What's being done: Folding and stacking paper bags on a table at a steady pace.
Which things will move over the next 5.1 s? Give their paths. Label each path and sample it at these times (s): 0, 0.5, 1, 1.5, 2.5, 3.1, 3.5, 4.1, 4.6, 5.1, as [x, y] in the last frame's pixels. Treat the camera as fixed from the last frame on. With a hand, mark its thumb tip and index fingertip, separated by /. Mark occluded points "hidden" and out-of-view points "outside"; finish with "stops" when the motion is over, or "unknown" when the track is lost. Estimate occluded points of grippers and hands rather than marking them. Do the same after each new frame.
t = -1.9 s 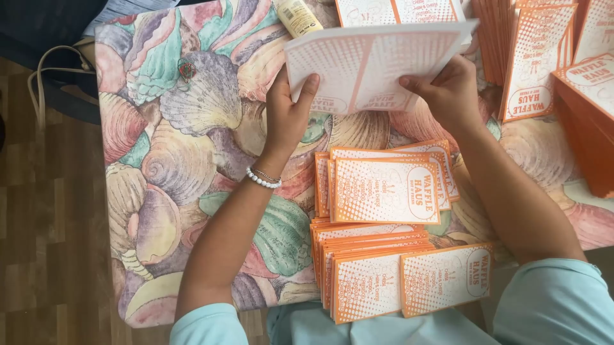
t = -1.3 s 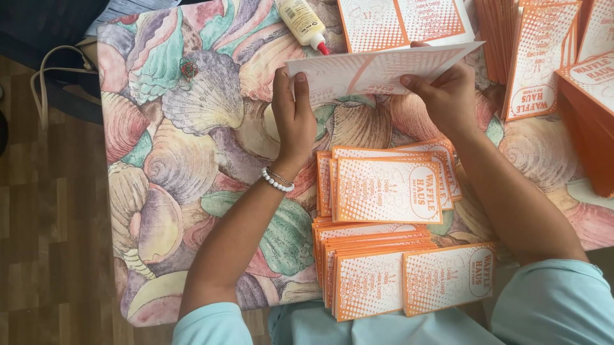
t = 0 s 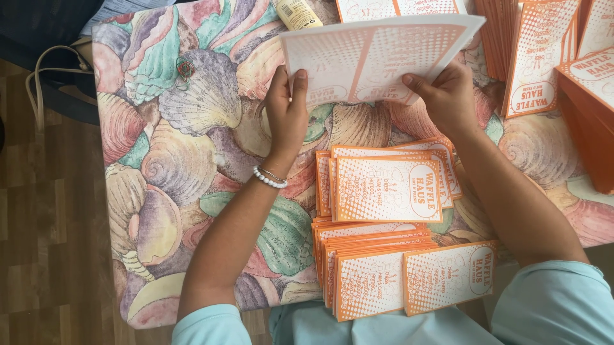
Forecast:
orange and white printed paper bag sheet: [366, 61] [366, 61] [360, 58] [361, 56] [364, 83] [378, 138] [376, 137] [380, 139] stops
left hand: [301, 72]/[298, 92] [299, 75]/[304, 76] [297, 76]/[298, 63] [297, 76]/[299, 68] [323, 117]/[330, 114] [323, 95]/[322, 86] [320, 102]/[322, 100] [313, 104]/[316, 112] [323, 111]/[329, 115] [322, 112]/[328, 115]
right hand: [404, 78]/[409, 68] [401, 75]/[410, 64] [400, 76]/[402, 68] [404, 67]/[439, 35] outside/[481, 23] [355, 91]/[351, 93] [351, 92]/[348, 95] [383, 91]/[373, 98] [374, 103]/[363, 102] [375, 106]/[358, 103]

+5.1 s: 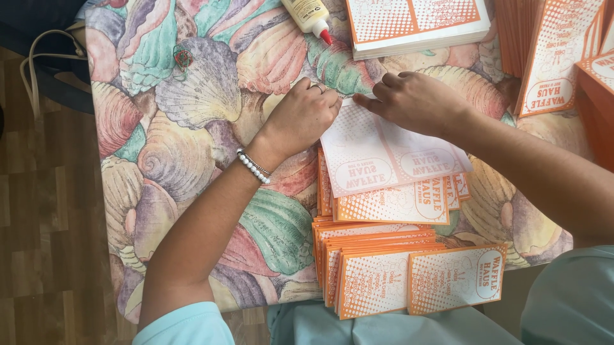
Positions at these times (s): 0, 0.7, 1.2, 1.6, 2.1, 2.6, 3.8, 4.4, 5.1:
left hand: [327, 107]/[333, 110] [334, 106]/[330, 108] [309, 106]/[306, 114] [329, 118]/[344, 96] [330, 116]/[353, 91] [335, 113]/[356, 96] [366, 113]/[367, 97] [367, 114]/[372, 92] [366, 112]/[383, 90]
right hand: [384, 102]/[365, 98] [385, 101]/[358, 96] [386, 102]/[356, 96] [384, 103]/[360, 96] [392, 96]/[384, 92] [397, 97]/[374, 91] [420, 88]/[399, 86] [418, 90]/[396, 89] [427, 92]/[415, 91]

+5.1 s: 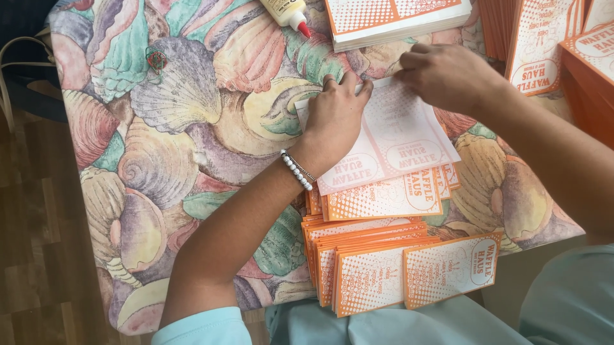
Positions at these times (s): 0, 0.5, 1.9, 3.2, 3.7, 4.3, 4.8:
orange and white printed paper bag sheet: [375, 129] [376, 129] [357, 48] [369, 38] [357, 70] [382, 132] [364, 141]
left hand: [350, 106]/[366, 82] [355, 109]/[369, 81] [317, 49]/[311, 38] [325, 57]/[327, 54] [327, 59]/[329, 65] [315, 97]/[309, 76] [311, 114]/[312, 93]
right hand: [411, 82]/[398, 82] [415, 75]/[386, 82] [405, 63]/[407, 20] [401, 35]/outside outside [329, 39]/[328, 38] [319, 80]/[318, 74]

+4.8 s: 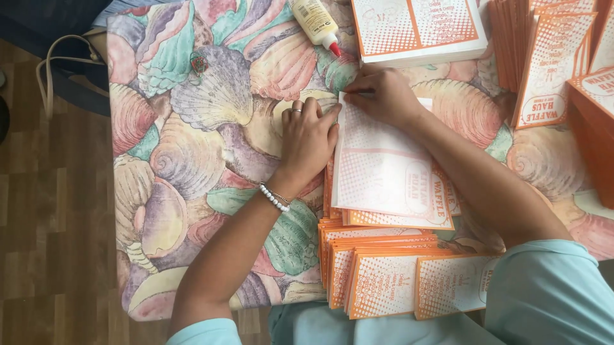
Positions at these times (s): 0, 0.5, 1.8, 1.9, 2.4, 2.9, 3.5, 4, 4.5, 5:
left hand: [336, 125]/[339, 106] [338, 127]/[342, 97] [340, 92]/[346, 97] [339, 91]/[346, 97] [340, 98]/[351, 96] [344, 97]/[354, 69] [341, 123]/[341, 98] [342, 125]/[341, 105] [341, 124]/[338, 102] [341, 125]/[341, 99]
right hand: [346, 95]/[345, 90] [346, 97]/[345, 93] [376, 95]/[374, 96] [383, 96]/[377, 95] [413, 99]/[389, 96] [354, 100]/[354, 86] [354, 100]/[351, 99] [374, 104]/[372, 109] [374, 103]/[364, 108] [372, 105]/[359, 107]

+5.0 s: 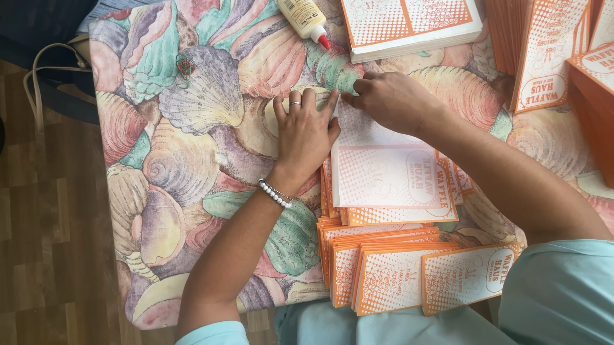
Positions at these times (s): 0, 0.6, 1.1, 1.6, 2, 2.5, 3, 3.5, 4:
left hand: [335, 120]/[334, 94] [334, 119]/[330, 96] [335, 118]/[347, 89] [335, 118]/[345, 95] [336, 119]/[349, 97] [339, 114]/[359, 93] [345, 109]/[362, 97] [355, 112]/[361, 100] [352, 110]/[371, 95]
right hand: [365, 98]/[352, 101] [364, 97]/[349, 99] [375, 97]/[372, 102] [409, 96]/[400, 97] [411, 98]/[386, 95] [408, 98]/[381, 93] [407, 99]/[383, 97] [409, 97]/[397, 94] [415, 98]/[389, 94]

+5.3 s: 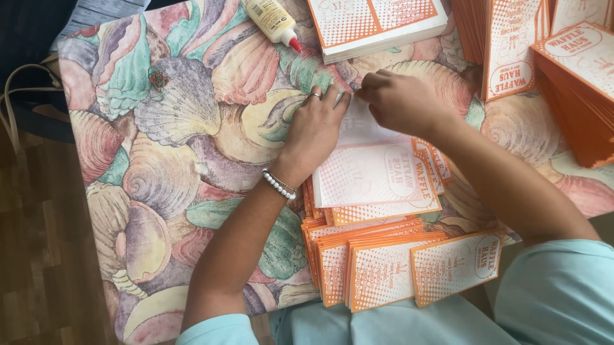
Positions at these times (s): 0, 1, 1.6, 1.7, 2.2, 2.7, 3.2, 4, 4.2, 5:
orange and white printed paper bag sheet: [363, 148] [360, 96] [379, 52] [386, 53] [389, 45] [368, 74] [348, 90] [362, 87] [349, 95] [342, 101]
left hand: [333, 113]/[347, 97] [337, 76]/[307, 34] [302, 60]/[307, 43] [307, 65]/[311, 47] [306, 65]/[308, 53] [295, 53]/[292, 31] [354, 99]/[308, 25] [330, 85]/[331, 74] [319, 79]/[317, 72] [304, 86]/[302, 79]
right hand: [377, 96]/[367, 98] [398, 60]/[412, 6] [416, 24]/outside [431, 16]/outside [432, 36]/[445, 3] [449, 64]/[438, 26] [357, 90]/[372, 19] [387, 78]/[408, 55] [379, 91]/[402, 75] [400, 80]/[412, 68]

